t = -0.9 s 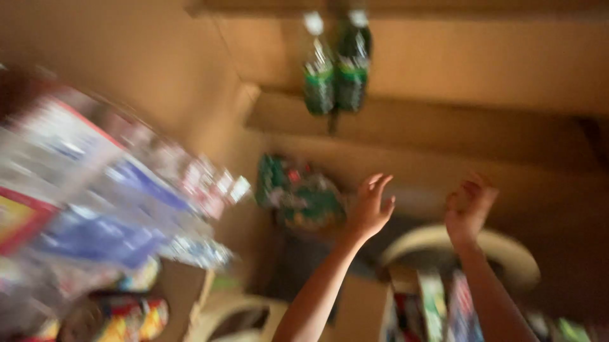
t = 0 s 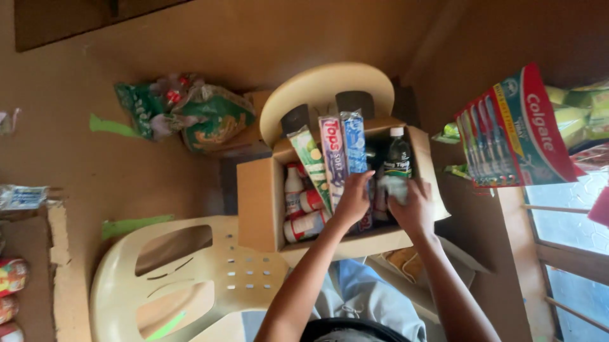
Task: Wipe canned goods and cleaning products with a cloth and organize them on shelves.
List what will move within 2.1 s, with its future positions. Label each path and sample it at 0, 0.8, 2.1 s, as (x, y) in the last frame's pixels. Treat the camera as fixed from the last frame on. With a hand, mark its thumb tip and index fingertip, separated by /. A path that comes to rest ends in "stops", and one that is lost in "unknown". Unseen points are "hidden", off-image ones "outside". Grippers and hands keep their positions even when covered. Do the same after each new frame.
light green cloth: (396, 189) (456, 201) (331, 176)
green bottle with white cap: (397, 161) (370, 196) (323, 182)
left hand: (366, 190)/(370, 170) (379, 219)/(353, 171) (350, 205)/(310, 181)
right hand: (390, 199)/(395, 180) (459, 194)/(472, 185) (338, 186)/(324, 176)

